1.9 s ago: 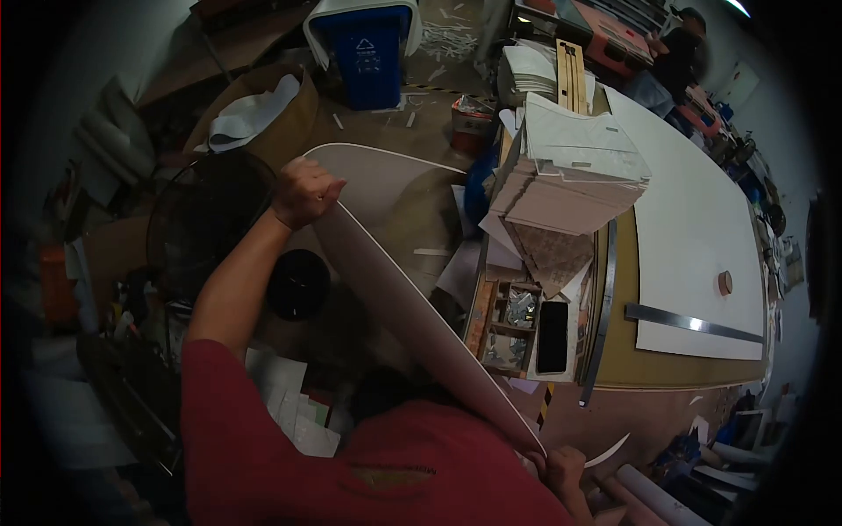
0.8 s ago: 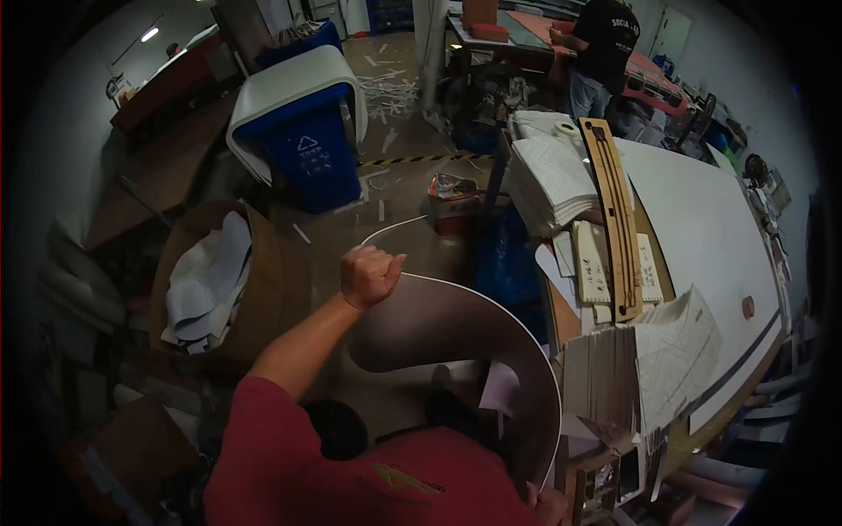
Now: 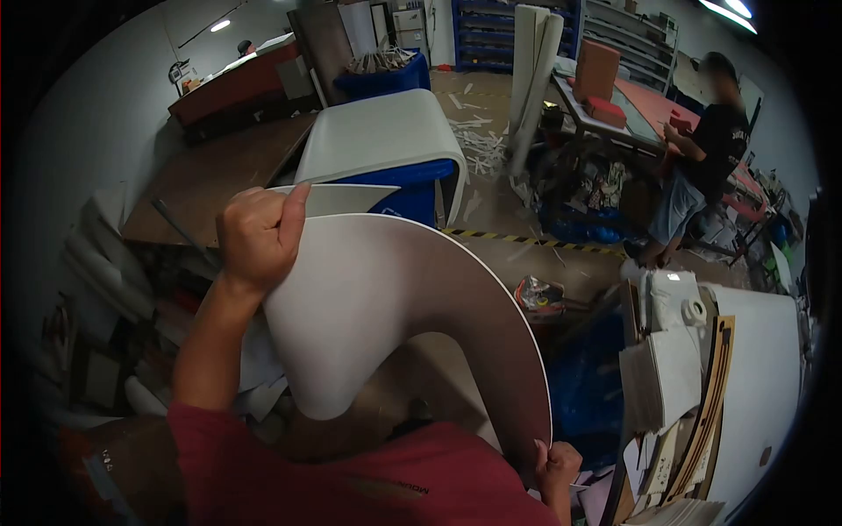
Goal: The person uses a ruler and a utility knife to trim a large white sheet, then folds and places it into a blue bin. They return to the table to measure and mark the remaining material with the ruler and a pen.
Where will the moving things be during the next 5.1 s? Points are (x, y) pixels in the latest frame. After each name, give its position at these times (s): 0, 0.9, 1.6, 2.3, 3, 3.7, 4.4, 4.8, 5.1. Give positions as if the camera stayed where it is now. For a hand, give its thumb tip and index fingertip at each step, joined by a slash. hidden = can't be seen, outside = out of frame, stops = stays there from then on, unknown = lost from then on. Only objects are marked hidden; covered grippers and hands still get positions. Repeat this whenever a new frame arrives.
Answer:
large white flexible sheet: (414, 283) (366, 121) (352, 91) (364, 140) (400, 157) (410, 141) (403, 147) stops
left hand: (302, 188)/(280, 227) (235, 96)/(229, 112) (277, 56)/(270, 63) (295, 182)/(293, 188) (278, 212)/(287, 211) (285, 176)/(297, 174) (281, 184)/(285, 187) stops
right hand: (541, 440)/(551, 460) (481, 152)/(501, 154) (436, 39)/(444, 34) (422, 128)/(427, 119) (475, 207)/(461, 215) (488, 182)/(490, 188) (464, 197)/(465, 198) stops

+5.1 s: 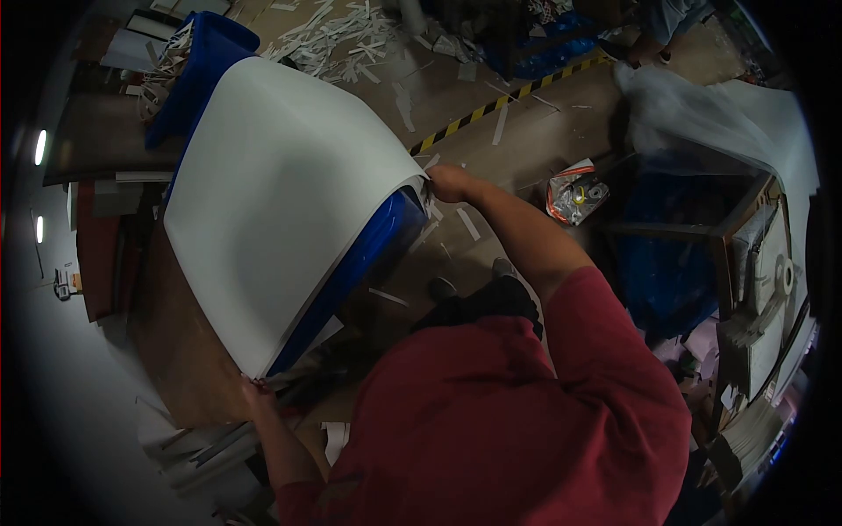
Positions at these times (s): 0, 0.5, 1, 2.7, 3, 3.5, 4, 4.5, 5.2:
large white flexible sheet: (280, 200) (276, 200) (238, 242) (249, 237) (246, 236) (238, 259) (222, 259) (215, 255) (265, 237)
left hand: (239, 373)/(249, 374) (243, 377)/(249, 373) (250, 374)/(261, 372) (250, 381)/(262, 380) (252, 382)/(262, 380) (261, 378)/(272, 377) (237, 377)/(235, 362) (242, 375)/(240, 359) (448, 365)/(448, 356)
right hand: (432, 190)/(428, 187) (431, 186)/(426, 182) (433, 180)/(430, 178) (506, 92)/(510, 93) (457, 101)/(463, 110) (446, 172)/(437, 159) (433, 144)/(433, 156) (396, 144)/(407, 160) (575, 369)/(582, 372)

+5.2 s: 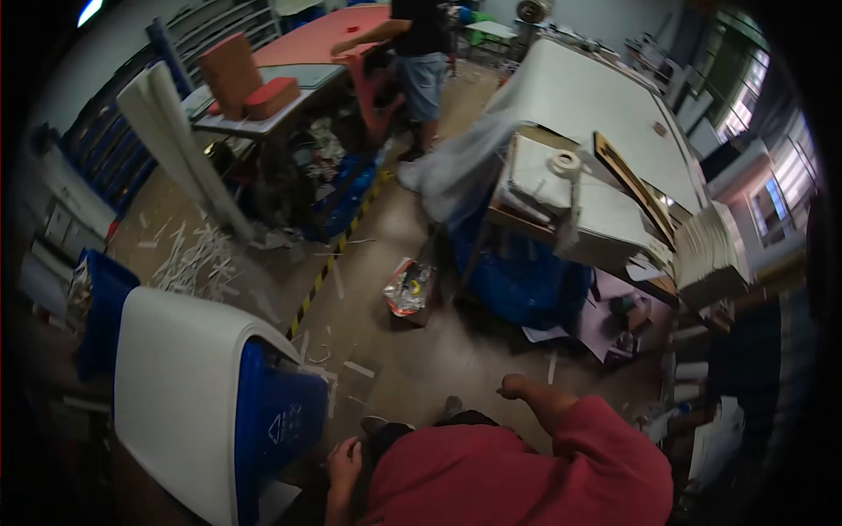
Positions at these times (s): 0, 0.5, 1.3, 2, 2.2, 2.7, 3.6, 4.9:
left hand: (357, 444)/(354, 439) (397, 388)/(395, 380) (512, 406)/(505, 395) (623, 384)/(618, 380) (652, 379)/(646, 377) (690, 377)/(683, 374) (750, 323)/(748, 322) (748, 250)/(745, 250)
right hand: (494, 393)/(506, 391) (511, 402)/(514, 404) (555, 455)/(553, 457) (628, 431)/(625, 434) (651, 431)/(647, 436) (685, 410)/(682, 412) (710, 378)/(708, 381) (729, 300)/(727, 303)

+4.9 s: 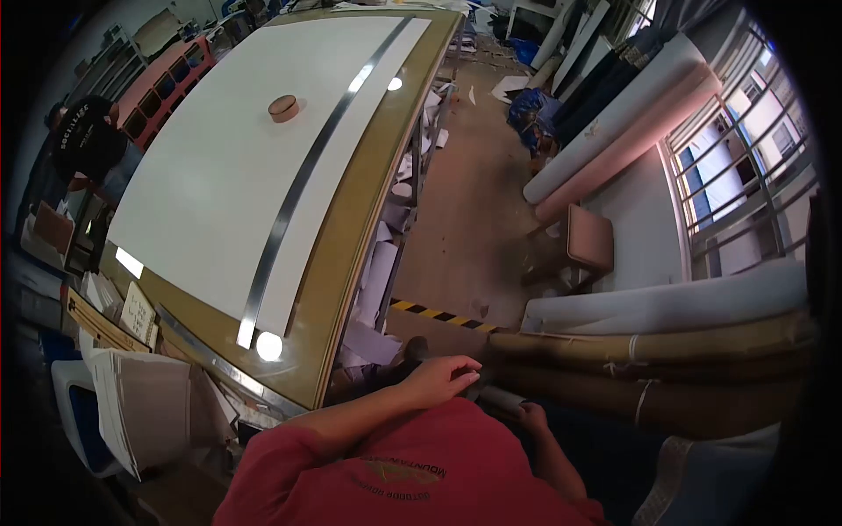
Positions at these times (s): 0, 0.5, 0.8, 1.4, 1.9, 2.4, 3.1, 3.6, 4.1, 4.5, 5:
left hand: (474, 378)/(476, 368) (472, 249)/(472, 249) (490, 195)/(486, 194) (463, 92)/(463, 90) (415, 57)/(413, 52) (429, 62)/(423, 57) (384, 87)/(367, 83) stops
right hand: (514, 407)/(517, 406) (523, 319)/(527, 322) (541, 248)/(543, 250) (510, 164)/(509, 166) (500, 120)/(502, 123) (444, 31)/(437, 24) (414, 40)/(408, 32) unknown

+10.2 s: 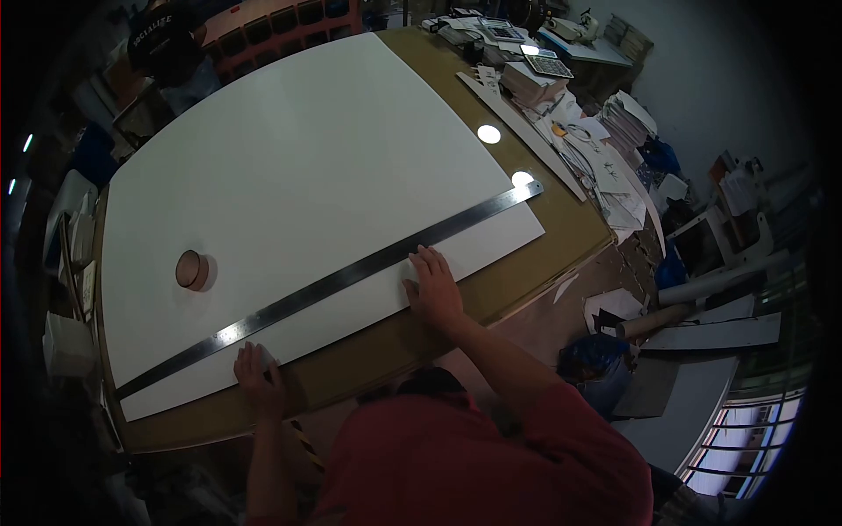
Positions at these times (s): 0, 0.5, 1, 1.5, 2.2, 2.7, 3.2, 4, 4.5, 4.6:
left hand: (270, 364)/(257, 347) (270, 363)/(258, 347) (269, 364)/(256, 347) (270, 364)/(253, 348) (269, 364)/(251, 349) (270, 366)/(251, 353) (275, 385)/(260, 368) (313, 380)/(299, 361) (263, 391)/(245, 377) (240, 400)/(222, 388)

